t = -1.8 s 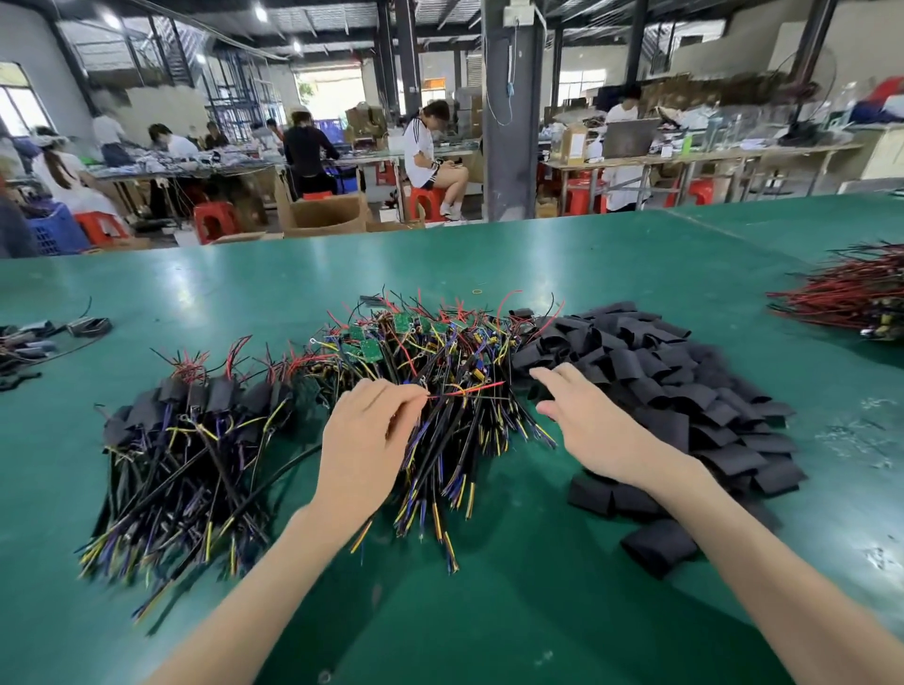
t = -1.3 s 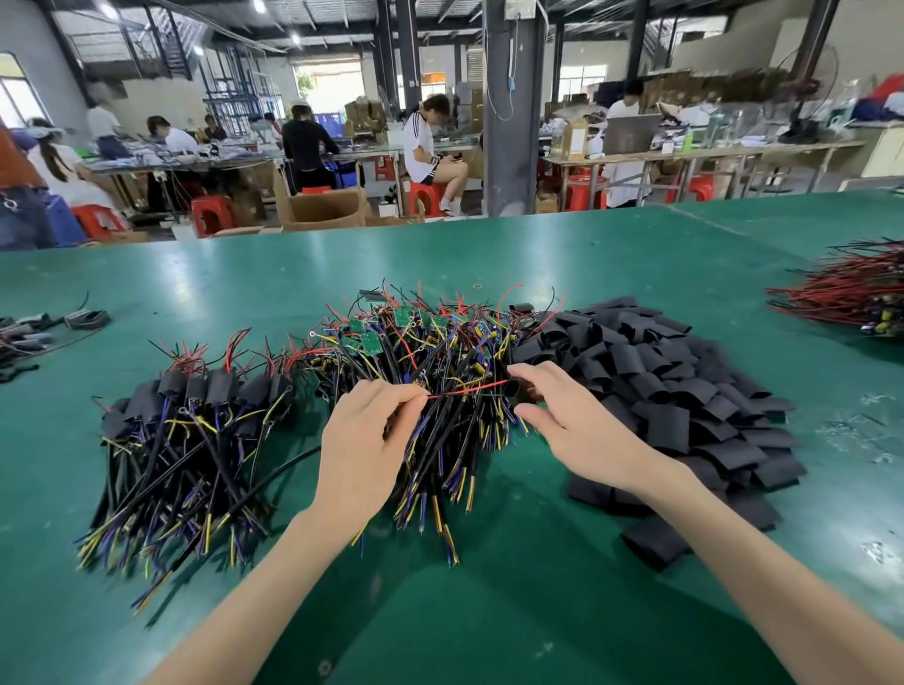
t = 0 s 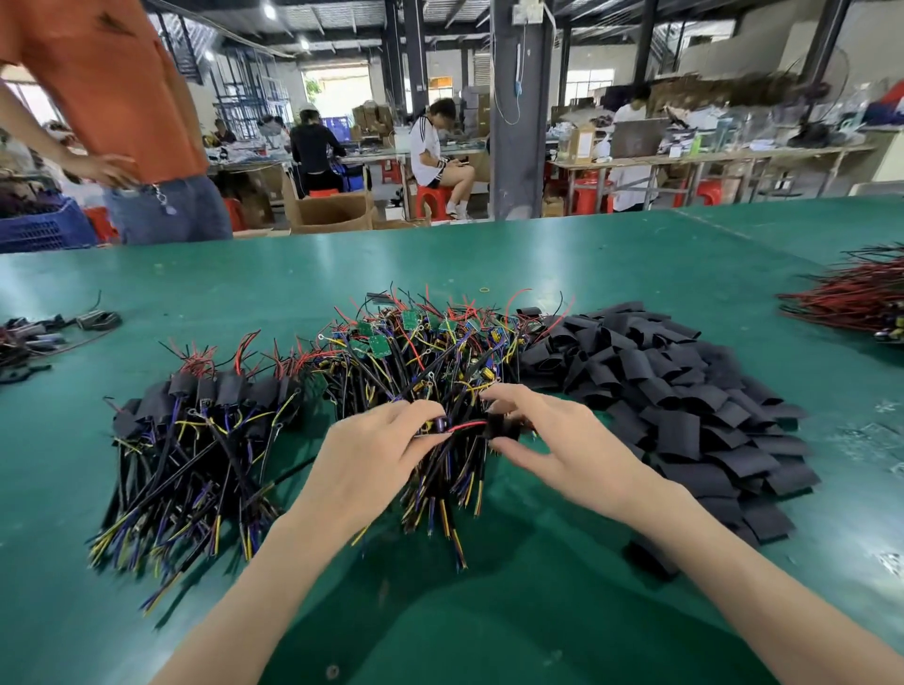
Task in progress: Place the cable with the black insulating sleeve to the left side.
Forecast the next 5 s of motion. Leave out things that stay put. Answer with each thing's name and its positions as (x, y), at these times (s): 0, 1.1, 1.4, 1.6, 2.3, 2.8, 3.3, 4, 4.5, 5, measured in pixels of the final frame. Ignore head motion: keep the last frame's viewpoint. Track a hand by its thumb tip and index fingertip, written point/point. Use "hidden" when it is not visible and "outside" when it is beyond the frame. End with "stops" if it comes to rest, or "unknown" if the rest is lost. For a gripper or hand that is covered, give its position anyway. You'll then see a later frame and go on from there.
black cable with circuit board and colored wires: (384, 438) (414, 436) (418, 440) (417, 438) (417, 439) (423, 444) (427, 442) (415, 429) (415, 440) (417, 443)
black insulating sleeve: (501, 425) (498, 427) (491, 433) (487, 432) (480, 420) (483, 429) (496, 420) (476, 410) (483, 419) (479, 432)
left hand: (452, 437)/(437, 423) (445, 433)/(459, 408) (456, 437)/(470, 399) (450, 433)/(458, 409) (454, 432)/(457, 422) (460, 437)/(466, 424) (464, 437)/(471, 420) (445, 420)/(447, 403) (453, 428)/(459, 419) (454, 434)/(459, 427)
right hand: (489, 440)/(478, 392) (490, 443)/(482, 412) (488, 447)/(480, 417) (483, 446)/(474, 416) (487, 432)/(494, 425) (485, 442)/(500, 446) (470, 456)/(496, 406) (487, 426)/(480, 420) (494, 430)/(495, 427) (482, 464)/(510, 450)

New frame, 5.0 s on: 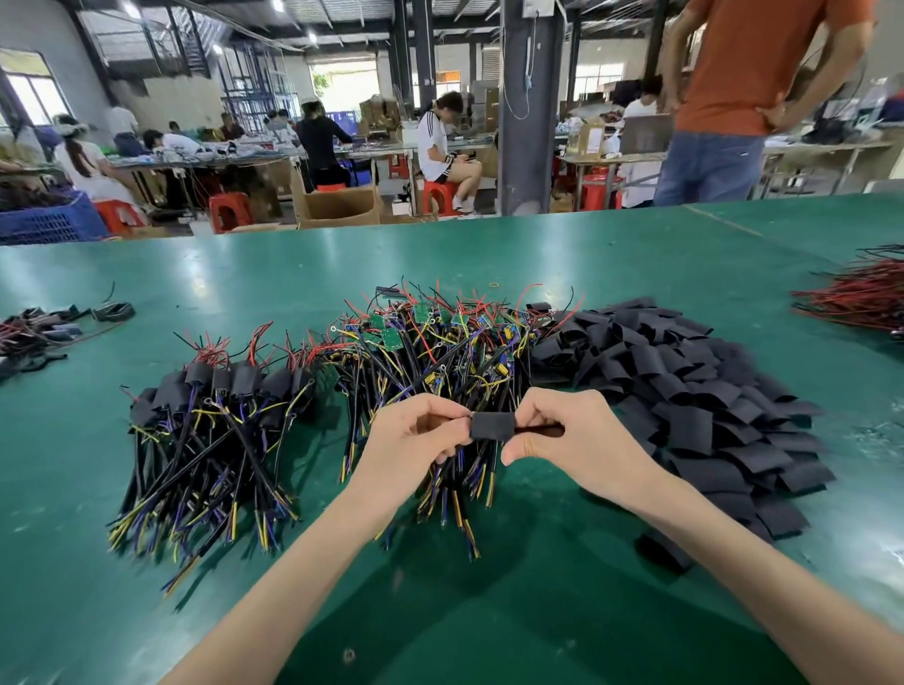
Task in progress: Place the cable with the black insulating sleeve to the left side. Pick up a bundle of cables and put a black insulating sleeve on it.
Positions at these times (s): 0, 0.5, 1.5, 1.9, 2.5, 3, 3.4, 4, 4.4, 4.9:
black cable with circuit board and colored wires: (429, 435) (435, 438) (437, 447) (434, 450) (436, 444) (279, 362) (246, 431) hidden hidden hidden
black insulating sleeve: (492, 425) (504, 424) (509, 433) (496, 445) (499, 429) (320, 300) (277, 373) hidden hidden hidden
black cable with circuit board and colored wires: hidden hidden hidden hidden hidden hidden hidden (378, 363) (375, 365) (391, 271)
left hand: (466, 426)/(472, 419) (468, 427)/(474, 419) (479, 436)/(488, 447) (482, 436)/(488, 449) (470, 435)/(488, 440) (306, 321)/(297, 304) (265, 391)/(260, 382) (377, 322)/(377, 322) (394, 314)/(371, 321) (373, 229)/(379, 202)
right hand: (494, 456)/(522, 443) (496, 436)/(491, 412) (486, 446)/(476, 425) (489, 466)/(461, 399) (515, 443)/(507, 425) (553, 397)/(558, 361) (556, 390)/(585, 408) (583, 386)/(587, 392) (592, 387)/(592, 394) (628, 392)/(615, 372)

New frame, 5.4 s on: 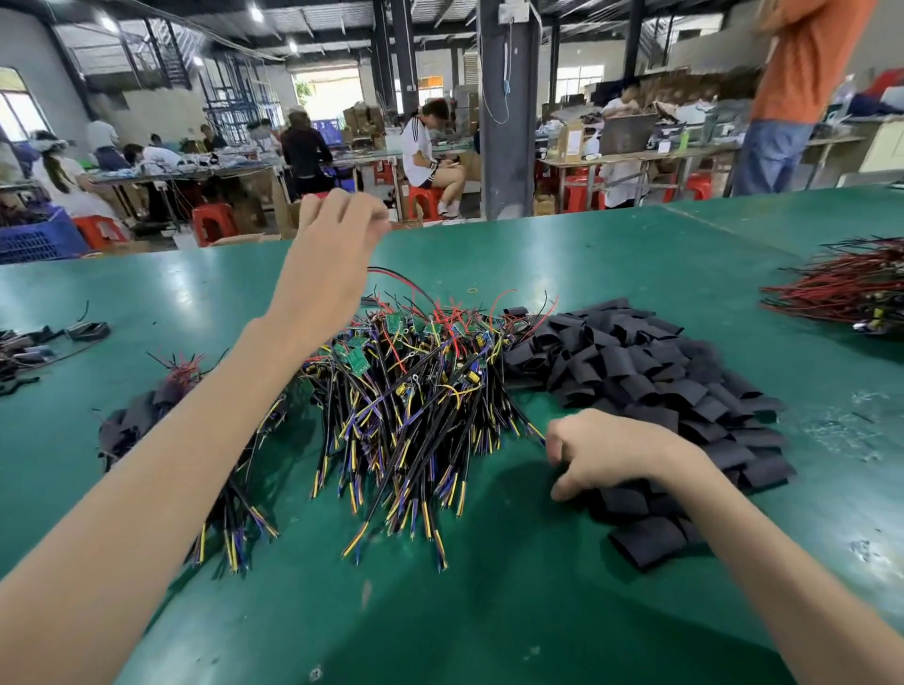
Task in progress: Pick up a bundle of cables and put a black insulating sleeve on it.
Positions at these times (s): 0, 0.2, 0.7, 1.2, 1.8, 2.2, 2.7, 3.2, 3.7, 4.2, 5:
black cable with circuit board and colored wires: (336, 282) (348, 341) (351, 396) (359, 424) (368, 430) (379, 430) (402, 436) (407, 435) (408, 433) (410, 437) (415, 435)
black insulating sleeve: (568, 477) (556, 445) (528, 424) (527, 407) (525, 411) (510, 417) (492, 424) stops
left hand: (378, 217)/(374, 222) (423, 319)/(402, 333) (416, 374)/(407, 390) (414, 396)/(422, 409) (433, 409)/(435, 424) (446, 414)/(436, 423) (447, 431)/(445, 405) (454, 432)/(455, 405) (457, 426)/(455, 403) (457, 437)/(461, 400) (451, 425)/(452, 422)
right hand: (553, 497)/(563, 463) (546, 456)/(535, 437) (517, 434)/(514, 411) (516, 424)/(502, 369) (503, 429)/(497, 360) (496, 434)/(485, 400) (498, 439)/(476, 410) (481, 431)/(470, 396) (484, 432)/(480, 399) (477, 449)/(475, 419) (472, 441)/(474, 412)

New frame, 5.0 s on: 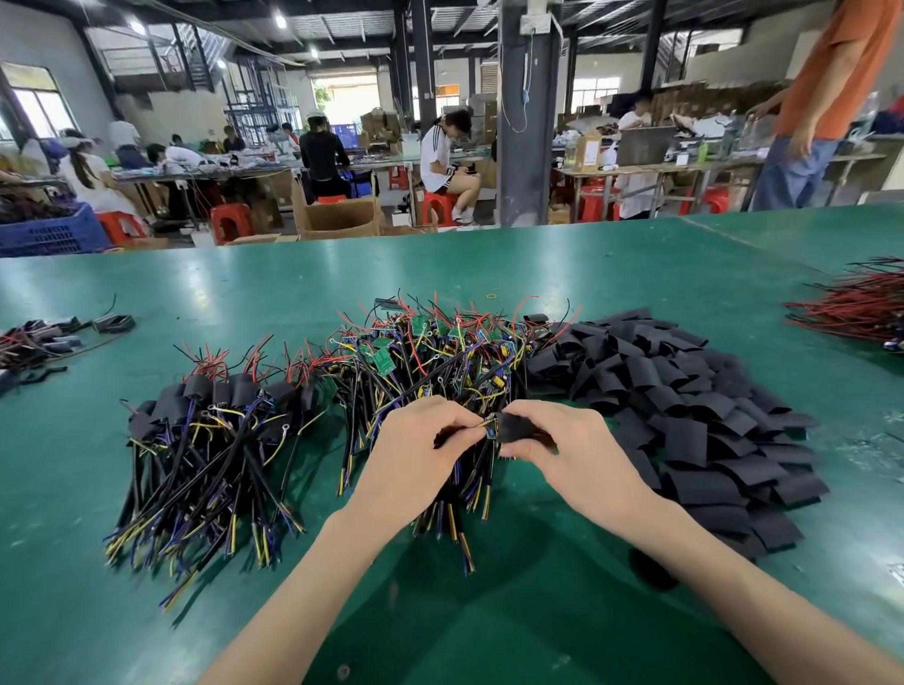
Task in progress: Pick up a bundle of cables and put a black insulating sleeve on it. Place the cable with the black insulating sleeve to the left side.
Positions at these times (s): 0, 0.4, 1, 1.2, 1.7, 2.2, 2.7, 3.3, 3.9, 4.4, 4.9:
black cable with circuit board and colored wires: (442, 436) (444, 444) (242, 434) (243, 437) hidden hidden hidden hidden hidden hidden hidden
black insulating sleeve: (517, 428) (513, 434) (264, 372) (269, 381) hidden hidden hidden hidden hidden hidden hidden
black cable with circuit board and colored wires: hidden hidden hidden hidden hidden (437, 373) (347, 419) (348, 409) (392, 411) (394, 416) (399, 420)
black insulating sleeve: hidden hidden hidden hidden hidden (605, 431) (597, 430) (570, 401) (552, 398) stops
left hand: (478, 428)/(479, 425) (481, 436)/(480, 438) (241, 390)/(234, 386) (255, 398)/(225, 390) (478, 336)/(473, 331) (459, 316)/(459, 320) (367, 388)/(355, 404) (349, 415)/(387, 357) (440, 405)/(455, 405) (445, 409)/(454, 415) (452, 404)/(449, 404)
right hand: (498, 445)/(500, 416) (496, 452)/(496, 414) (589, 404)/(599, 381) (629, 385)/(630, 386) (601, 421)/(626, 414) (614, 437)/(603, 413) (593, 444)/(584, 421) (555, 423)/(553, 383) (539, 423)/(534, 388) (538, 420)/(531, 379) (538, 417)/(528, 380)

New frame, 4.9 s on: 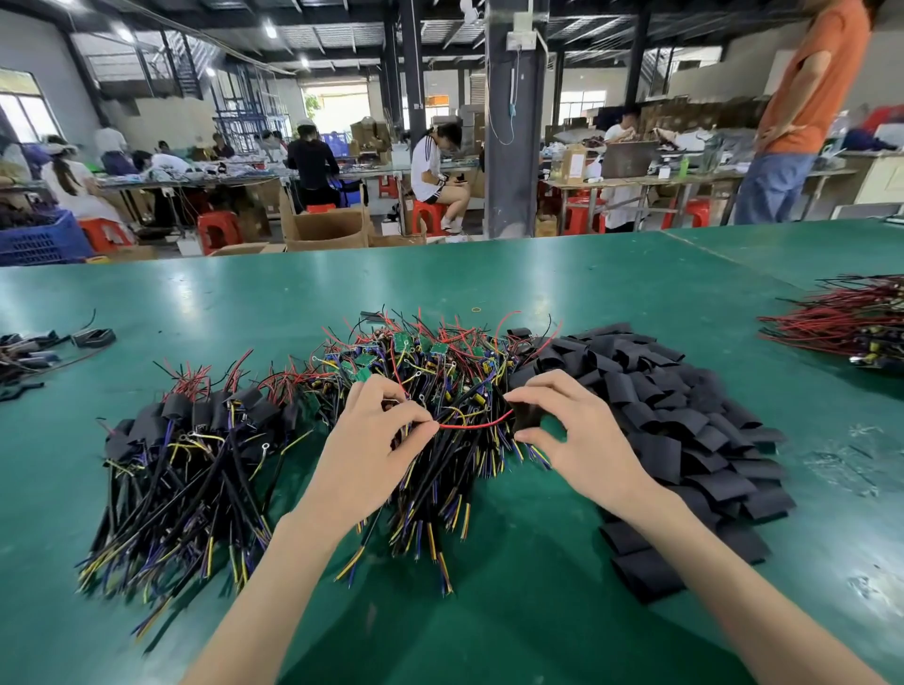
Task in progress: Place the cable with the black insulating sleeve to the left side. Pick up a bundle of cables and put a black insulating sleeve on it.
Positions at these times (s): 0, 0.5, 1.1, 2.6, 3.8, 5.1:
black cable with circuit board and colored wires: (379, 441) (423, 454) (428, 461) (222, 447) hidden hidden
black insulating sleeve: (525, 415) (497, 437) (494, 448) (229, 386) hidden (235, 392)
black cable with circuit board and colored wires: hidden hidden hidden hidden (329, 285) (349, 430)
black insulating sleeve: hidden hidden hidden hidden (577, 419) (542, 416)
left hand: (431, 424)/(428, 424) (463, 439)/(473, 425) (468, 445)/(473, 440) (223, 394)/(213, 386) (323, 259)/(345, 206) (413, 416)/(408, 429)
right hand: (517, 435)/(507, 399) (487, 452)/(482, 420) (485, 463)/(479, 429) (546, 438)/(559, 391) (578, 425)/(579, 405) (539, 435)/(533, 402)

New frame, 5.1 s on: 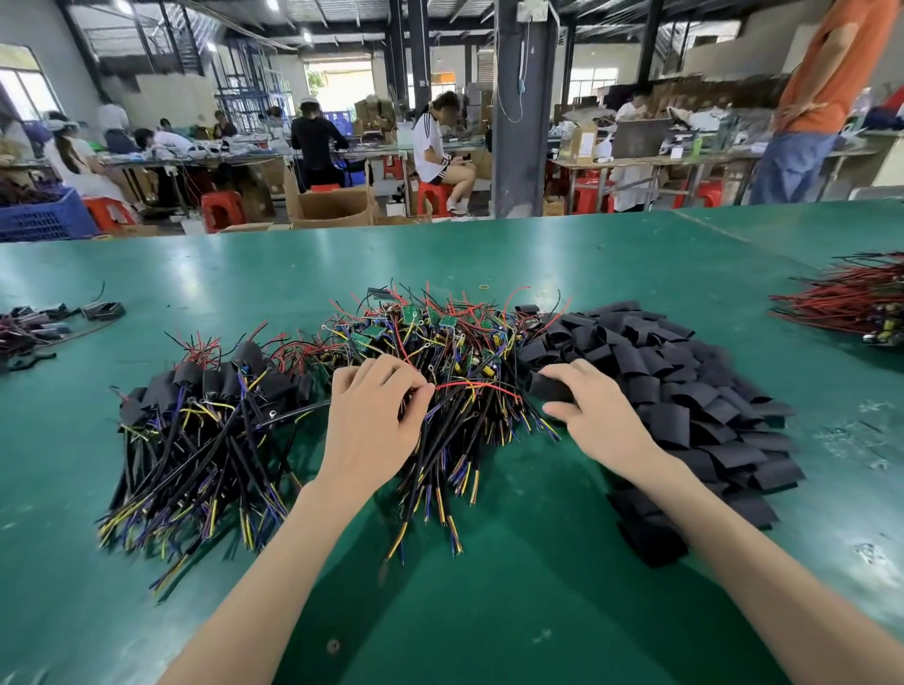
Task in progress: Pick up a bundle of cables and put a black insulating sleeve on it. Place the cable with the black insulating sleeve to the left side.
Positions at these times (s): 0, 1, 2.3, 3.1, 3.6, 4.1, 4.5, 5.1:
black cable with circuit board and colored wires: (360, 395) (371, 399) (425, 418) (425, 419) (428, 425) (272, 369) (278, 411) (289, 413)
black insulating sleeve: (551, 387) (539, 386) (503, 404) (497, 412) (489, 425) (293, 313) hidden hidden
left hand: (424, 383)/(419, 396) (434, 389)/(426, 395) (463, 418)/(470, 405) (463, 419)/(462, 411) (466, 436)/(458, 410) (281, 341)/(283, 324) (302, 389)/(310, 374) (310, 381)/(306, 375)
right hand: (548, 406)/(542, 374) (529, 408)/(527, 372) (500, 421)/(488, 387) (494, 430)/(480, 393) (488, 443)/(472, 407) (505, 407)/(504, 347) (507, 415)/(497, 365) (540, 401)/(537, 367)

